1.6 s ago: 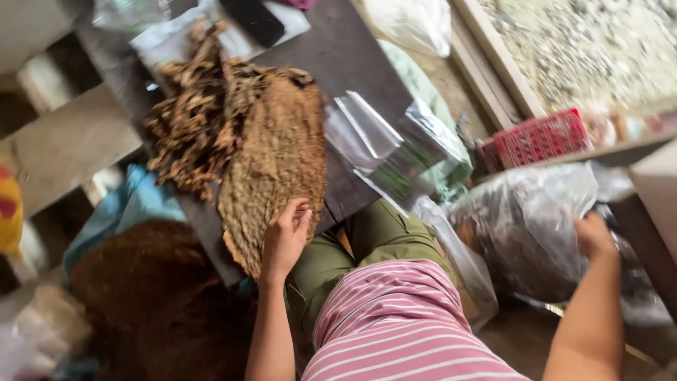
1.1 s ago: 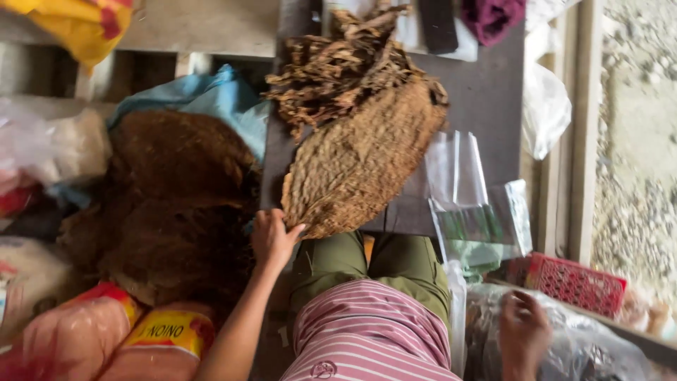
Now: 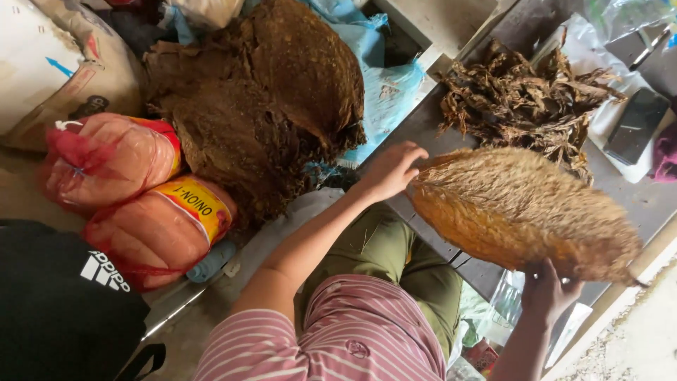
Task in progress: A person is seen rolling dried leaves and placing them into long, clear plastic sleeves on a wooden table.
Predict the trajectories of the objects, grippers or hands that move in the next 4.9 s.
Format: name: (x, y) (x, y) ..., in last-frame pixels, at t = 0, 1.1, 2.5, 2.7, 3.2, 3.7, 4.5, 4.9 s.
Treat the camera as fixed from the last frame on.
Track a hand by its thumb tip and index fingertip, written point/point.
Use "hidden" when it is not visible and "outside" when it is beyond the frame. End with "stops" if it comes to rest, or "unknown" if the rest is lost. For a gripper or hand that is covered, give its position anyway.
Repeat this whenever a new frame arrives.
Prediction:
broad dried leaf: (301, 69) (309, 68) (510, 114) (556, 235) (509, 222) (471, 221) hidden hidden
broad veined dried leaf: hidden hidden (323, 74) (323, 74) (323, 74) (383, 35) (497, 219) (497, 219)
wrinkled brown dried leaf: hidden hidden hidden hidden hidden (217, 120) (230, 137) (227, 131)
left hand: (415, 172)/(426, 157) (330, 132)/(325, 138) (465, 166)/(484, 173) (441, 201)/(464, 207) (454, 209)/(458, 210) (330, 89)/(324, 83) (284, 177)/(277, 182) (276, 178)/(276, 182)
right hand: (542, 262)/(571, 257) (571, 332)/(596, 344) (571, 277)/(562, 263) (590, 291)/(564, 249) (523, 264)/(550, 261) (547, 238)/(546, 227) (515, 246)/(523, 240) (514, 248)/(518, 237)

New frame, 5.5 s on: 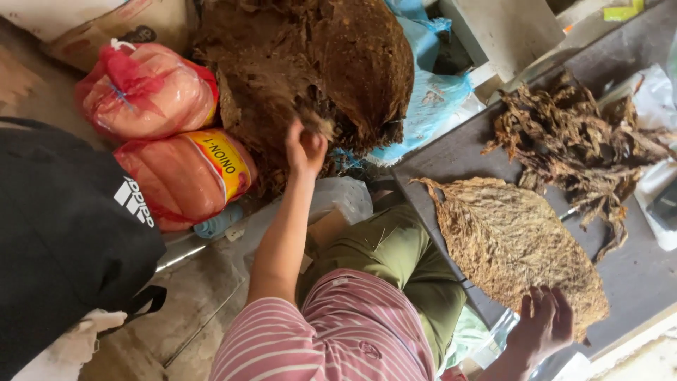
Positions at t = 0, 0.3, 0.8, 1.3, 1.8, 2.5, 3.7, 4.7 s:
tan dried leaf (outer leaf of roll): outside outside outside outside outside outside hidden (608, 262)
wrinkled brown dried leaf: (275, 85) (350, 30) (462, 186) (472, 176) (581, 227) (577, 285) (536, 258) (506, 212)
left hand: (297, 120)/(305, 131) (425, 69)/(410, 78) (417, 266)/(420, 271) (445, 311)/(449, 314) (485, 317)/(526, 330) (475, 210)/(468, 213) (442, 234)/(437, 221) (451, 203)/(432, 184)
right hand: (541, 294)/(553, 288) (551, 301)/(556, 296) (574, 311)/(566, 294) (389, 218)/(415, 162) (591, 216)/(596, 207) (560, 319)/(591, 337) (565, 309)/(574, 308) (480, 246)/(500, 222)

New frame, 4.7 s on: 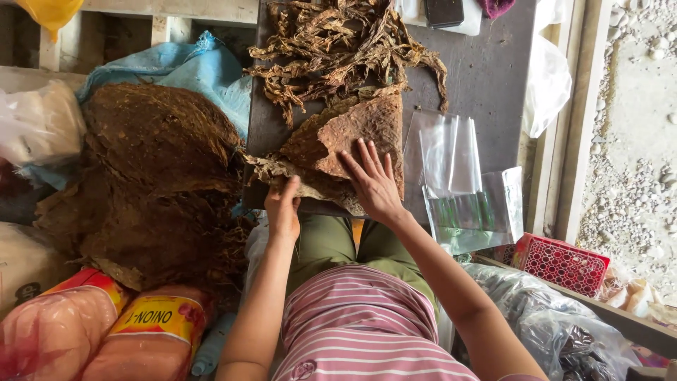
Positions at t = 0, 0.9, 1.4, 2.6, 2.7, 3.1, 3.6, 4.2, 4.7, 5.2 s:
tan dried leaf (outer leaf of roll): (344, 153) (362, 140) (362, 152) (358, 150) (357, 150) (357, 161) (352, 154) (355, 222) (333, 166) (331, 173)
left hand: (298, 177)/(282, 174) (351, 174)/(362, 145) (357, 159)/(365, 151) (343, 163)/(326, 139) (356, 175)/(357, 163) (341, 169)/(333, 158) (334, 154)/(324, 146) (370, 213)/(376, 209) (334, 156)/(334, 169) (327, 165)/(303, 138)
right hand: (350, 180)/(340, 152) (341, 198)/(349, 192) (397, 196)/(382, 187) (372, 177)/(364, 168) (368, 181)/(362, 175) (370, 158)/(376, 148) (361, 133)/(378, 127) (358, 185)/(367, 180) (401, 171)/(409, 165) (436, 154)/(438, 154)

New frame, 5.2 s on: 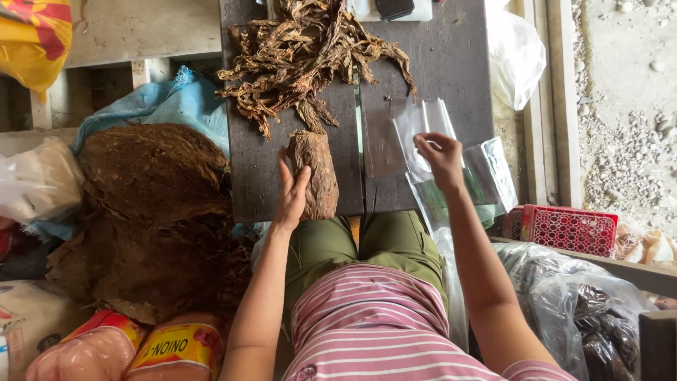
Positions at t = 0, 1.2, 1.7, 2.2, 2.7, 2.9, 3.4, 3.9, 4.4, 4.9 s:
tan dried leaf (outer leaf of roll): (314, 175) (323, 174) (352, 159) (311, 158) (262, 167) (239, 172) (255, 172) (303, 154) (196, 159) (162, 173)
clear plastic sleeve: (423, 135) (478, 112) (403, 146) (363, 145) (310, 134) (275, 144) (288, 152) (346, 191) (299, 152) (292, 182)
clear plastic sleeve: hidden hidden (435, 139) (422, 138) (427, 121) (420, 123) (442, 125) stops
left hand: (307, 166)/(281, 146) (332, 172)/(337, 159) (374, 162)/(370, 164) (314, 144)/(320, 147) (259, 149)/(265, 151) (232, 155)/(239, 158) (255, 161)/(260, 164) (318, 192)/(319, 190) (216, 164)/(218, 164) (204, 180)/(196, 180)
right hand: (413, 138)/(415, 138) (521, 110)/(511, 110) (368, 178)/(375, 173) (423, 149)/(425, 143) (481, 119)/(489, 121) (462, 121)/(473, 114) (433, 122)/(468, 94) (343, 166)/(336, 158) (383, 114)/(364, 106) (351, 135)/(349, 129)

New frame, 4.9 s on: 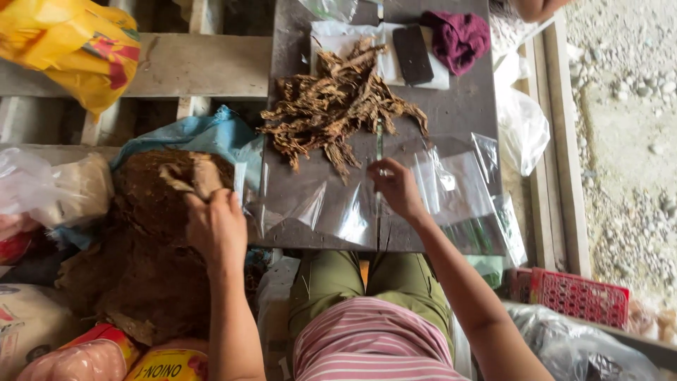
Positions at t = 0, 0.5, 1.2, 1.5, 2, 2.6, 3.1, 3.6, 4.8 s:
tan dried leaf (outer leaf of roll): (201, 185) (329, 180) (338, 176) (340, 177) (337, 173) (325, 172) (317, 161) (278, 138) (352, 170)
clear plastic sleeve: (312, 206) (347, 213) (361, 218) (362, 223) (359, 218) (356, 212) (353, 206) (371, 175) (407, 201)
left hand: (235, 196)/(228, 196) (341, 209)/(341, 207) (348, 205)/(346, 208) (353, 206)/(349, 209) (349, 204)/(345, 204) (334, 195)/(330, 201) (331, 187)/(324, 192) (310, 153)/(303, 154) (368, 192)/(363, 196)
right hand: (368, 172)/(366, 167) (350, 219)/(357, 176) (376, 187)/(380, 210) (378, 188)/(379, 206) (379, 187)/(383, 211) (386, 192)/(394, 212) (381, 217)/(388, 221) (422, 172)/(418, 176) (415, 184)/(415, 182)

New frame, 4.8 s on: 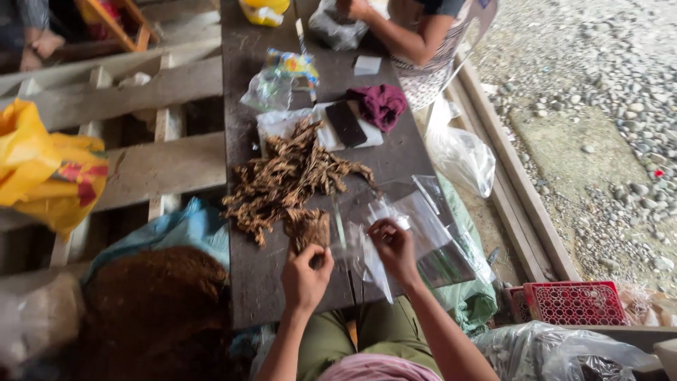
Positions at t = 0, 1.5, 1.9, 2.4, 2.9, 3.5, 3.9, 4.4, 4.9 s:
tan dried leaf (outer leaf of roll): (309, 235) (308, 264) (329, 276) (318, 264) (326, 258) (321, 258) (333, 248) (323, 248) (306, 239)
clear plastic sleeve: (365, 252) (347, 231) (351, 239) (345, 236) (354, 221) (344, 215) (344, 222) (333, 230) (312, 218)
left hand: (328, 252)/(324, 257) (314, 271)/(333, 247) (343, 308)/(335, 255) (306, 282)/(314, 254) (318, 284)/(328, 259) (327, 273)/(317, 250) (335, 273)/(342, 257) (309, 264)/(311, 261) (304, 258)/(295, 241)
right hand: (369, 234)/(368, 232) (354, 260)/(329, 238) (351, 260)/(340, 248) (353, 256)/(333, 233) (354, 255)/(318, 232) (347, 262)/(317, 233) (358, 254)/(320, 229) (342, 269)/(309, 264) (343, 251)/(332, 260)

